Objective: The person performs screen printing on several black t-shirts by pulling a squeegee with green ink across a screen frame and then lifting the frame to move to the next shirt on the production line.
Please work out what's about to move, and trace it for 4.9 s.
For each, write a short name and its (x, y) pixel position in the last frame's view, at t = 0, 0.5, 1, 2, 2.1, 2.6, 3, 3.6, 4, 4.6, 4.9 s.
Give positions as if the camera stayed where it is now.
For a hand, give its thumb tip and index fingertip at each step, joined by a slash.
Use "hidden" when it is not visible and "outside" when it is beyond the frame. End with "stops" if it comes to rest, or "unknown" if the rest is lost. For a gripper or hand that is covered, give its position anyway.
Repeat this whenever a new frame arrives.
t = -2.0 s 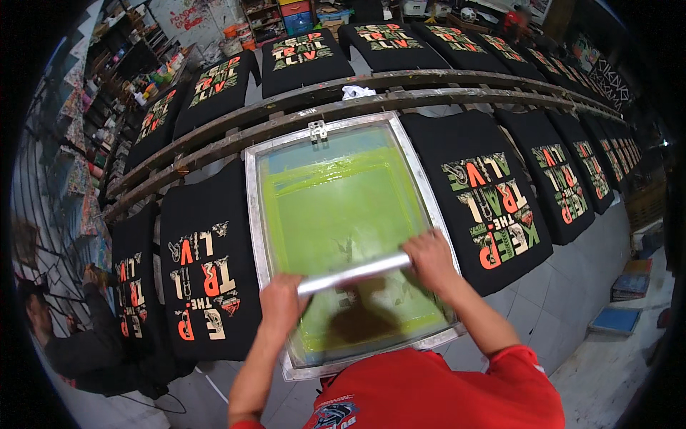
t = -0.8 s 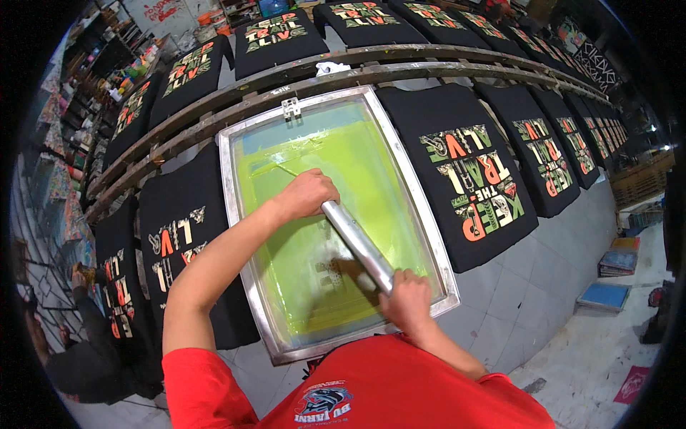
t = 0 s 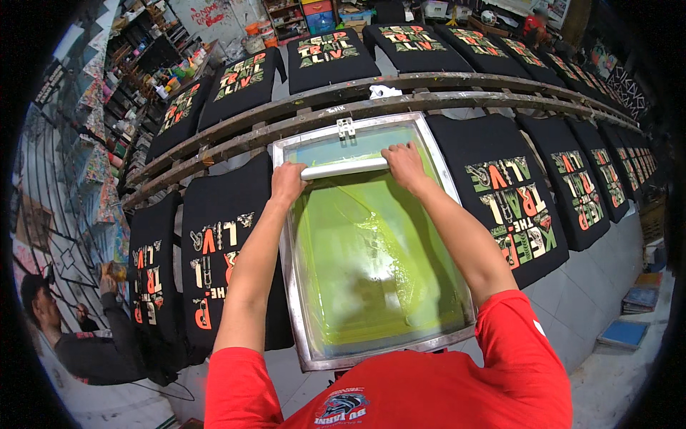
aluminium-handled squeegee: (344, 168) (340, 248) (382, 254) (382, 261) (385, 274) (395, 333) (392, 321) (361, 164) (362, 186) (397, 331) (395, 344)
left hand: (307, 181)/(305, 171) (334, 304)/(312, 291) (383, 306)/(366, 297) (340, 274)/(334, 262) (340, 290)/(337, 277) (344, 352)/(350, 335) (346, 336)/(349, 321) (327, 182)/(319, 171) (324, 197)/(320, 185) (348, 350)/(351, 334) (348, 366)/(350, 351)
right hand: (394, 162)/(388, 158) (361, 194)/(357, 196) (394, 200)/(388, 200) (438, 251)/(433, 241) (441, 267)/(436, 255) (452, 327)/(446, 319) (444, 316)/(440, 304) (407, 162)/(404, 152) (413, 180)/(408, 174) (450, 329)/(445, 319) (448, 341)/(446, 332)

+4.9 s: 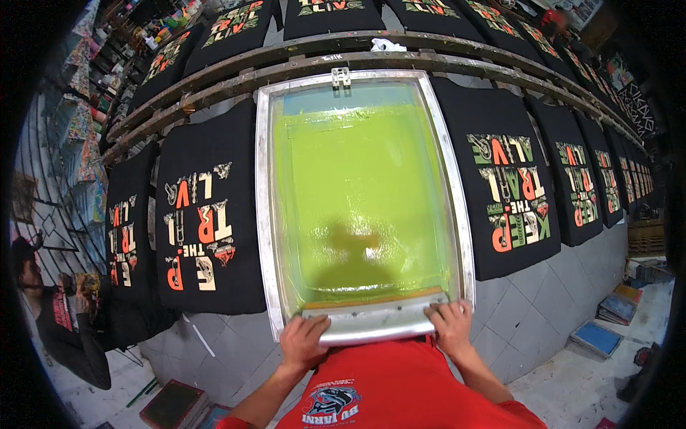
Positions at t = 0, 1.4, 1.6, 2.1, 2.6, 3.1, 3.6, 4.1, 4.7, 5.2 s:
aluminium-handled squeegee: (375, 319) (379, 326) (378, 319) (361, 188) (362, 154) (374, 314) (374, 306) stops
screen printing frame with green mesh: (361, 196) (361, 196) (361, 196) (361, 196) (361, 196) (361, 196) (361, 197) (360, 198) (350, 182) (355, 177)
left hand: (323, 339)/(326, 323) (325, 347)/(332, 327) (329, 343)/(333, 324) (309, 206)/(316, 188) (313, 171)/(303, 157) (322, 335)/(331, 324) (259, 310)/(251, 306) (257, 298)/(267, 301) (252, 276)/(264, 275) (259, 267)/(270, 272)
right hand: (431, 321)/(429, 311) (432, 330)/(430, 316) (429, 323)/(429, 312) (416, 194)/(410, 180) (419, 162)/(420, 142) (427, 326)/(421, 313) (454, 292)/(471, 282) (462, 263)/(466, 267) (465, 244)/(466, 243) (460, 237)/(464, 237)

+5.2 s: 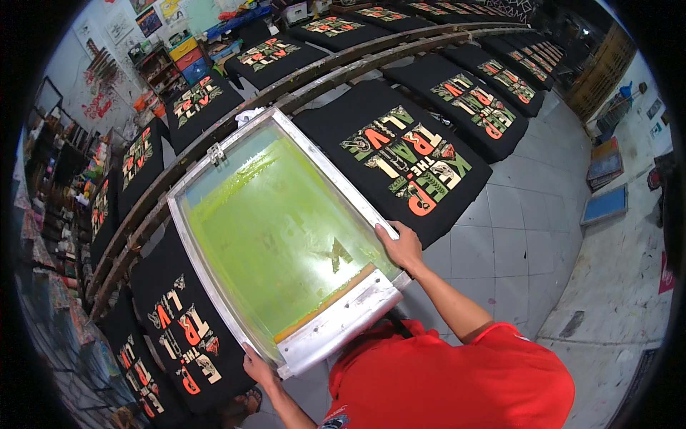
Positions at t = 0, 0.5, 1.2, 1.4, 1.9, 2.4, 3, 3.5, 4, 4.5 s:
aluminium-handled squeegee: (338, 320) (338, 320) (338, 320) (338, 320) (338, 320) (338, 320) (338, 320) (338, 320) (338, 320) (238, 406)
screen printing frame with green mesh: (281, 234) (281, 235) (281, 233) (280, 231) (283, 223) (282, 236) (214, 316) (206, 318) (208, 319) (213, 318)
left hand: (243, 343)/(258, 344) (243, 343)/(246, 344) (246, 341)/(249, 343) (247, 339)/(252, 340) (251, 337)/(256, 339) (250, 355)/(255, 357) (195, 409)/(205, 410) (183, 400)/(194, 401) (186, 398)/(194, 400) (184, 400)/(188, 398)
right hand: (377, 227)/(388, 224) (373, 226)/(383, 219) (372, 217)/(383, 214) (374, 214)/(385, 208) (376, 211)/(389, 205) (388, 225)/(394, 221) (278, 324)/(294, 313) (250, 335)/(269, 324) (255, 334)/(272, 324) (246, 396)/(233, 377)

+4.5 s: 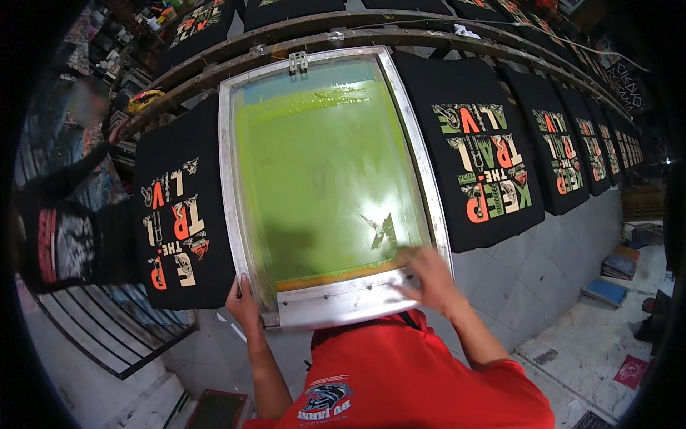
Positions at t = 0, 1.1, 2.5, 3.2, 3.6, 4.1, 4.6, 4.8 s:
aluminium-handled squeegee: (346, 298) (338, 229) (355, 297) (331, 177) (310, 95) (321, 178) (355, 283) (358, 301)
left hand: (242, 275)/(240, 273) (276, 244)/(275, 228) (315, 313)/(301, 295) (277, 195)/(279, 178) (270, 114)/(260, 101) (268, 185)/(266, 178) (302, 304)/(301, 286) (307, 320)/(305, 302)
right hand: (398, 284)/(399, 255) (403, 213)/(397, 208) (413, 287)/(410, 279) (386, 167)/(380, 160) (361, 90)/(361, 81) (385, 162)/(377, 157) (412, 283)/(408, 271) (412, 295)/(407, 284)

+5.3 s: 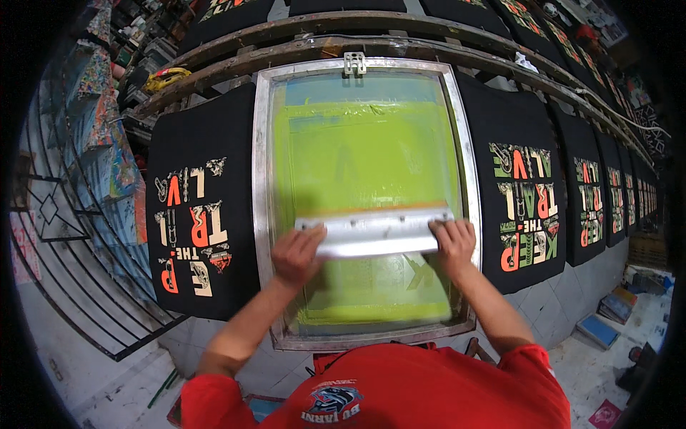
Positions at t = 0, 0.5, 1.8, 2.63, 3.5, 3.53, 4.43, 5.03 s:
aluminium-handled squeegee: (374, 233) (363, 118) (373, 135) (377, 325) (361, 281) stops
screen printing frame with green mesh: (364, 193) (364, 193) (364, 193) (364, 193) (367, 197) (367, 196) (443, 223) (526, 262)
left hand: (326, 250)/(322, 231) (314, 142)/(299, 126) (319, 143)/(316, 128) (336, 352)/(330, 337) (254, 292)/(266, 300) (252, 288)/(266, 297) (324, 302)/(326, 296) (465, 291)/(450, 294)
right hand: (433, 239)/(433, 223) (421, 134)/(427, 112) (432, 134)/(427, 124) (425, 338)/(423, 320) (481, 275)/(479, 274) (481, 273)/(478, 271) (513, 321)/(508, 319) (535, 360)/(528, 359)

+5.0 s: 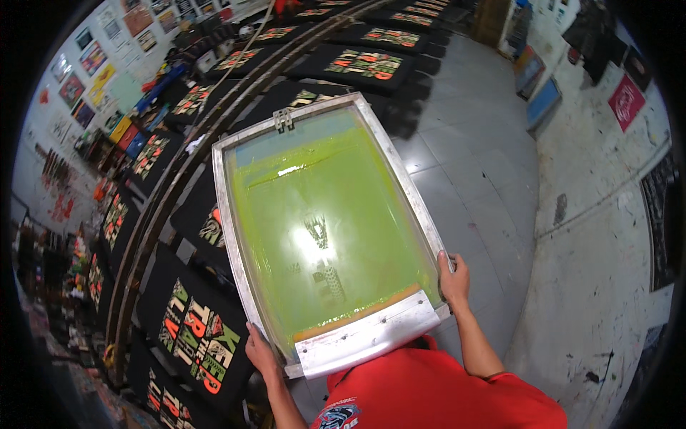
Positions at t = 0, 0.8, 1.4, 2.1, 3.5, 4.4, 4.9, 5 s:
aluminium-handled squeegee: (367, 332) (367, 332) (367, 332) (367, 332) (367, 332) (367, 332) (214, 428) (205, 428)
screen printing frame with green mesh: (325, 227) (443, 246) (465, 275) (384, 279) (176, 385) (171, 384) (167, 387) (167, 387)
left hand: (248, 323)/(266, 329) (320, 240)/(313, 263) (347, 248)/(334, 266) (285, 336)/(292, 350) (190, 428)/outside (188, 422)/(196, 423) outside/(182, 427) outside
right hand: (441, 255)/(447, 257) (485, 352)/(480, 358) (475, 389)/(465, 392) (479, 340)/(476, 341) (221, 391)/(231, 385) (218, 391)/(225, 383) outside/(224, 426) outside/(221, 424)

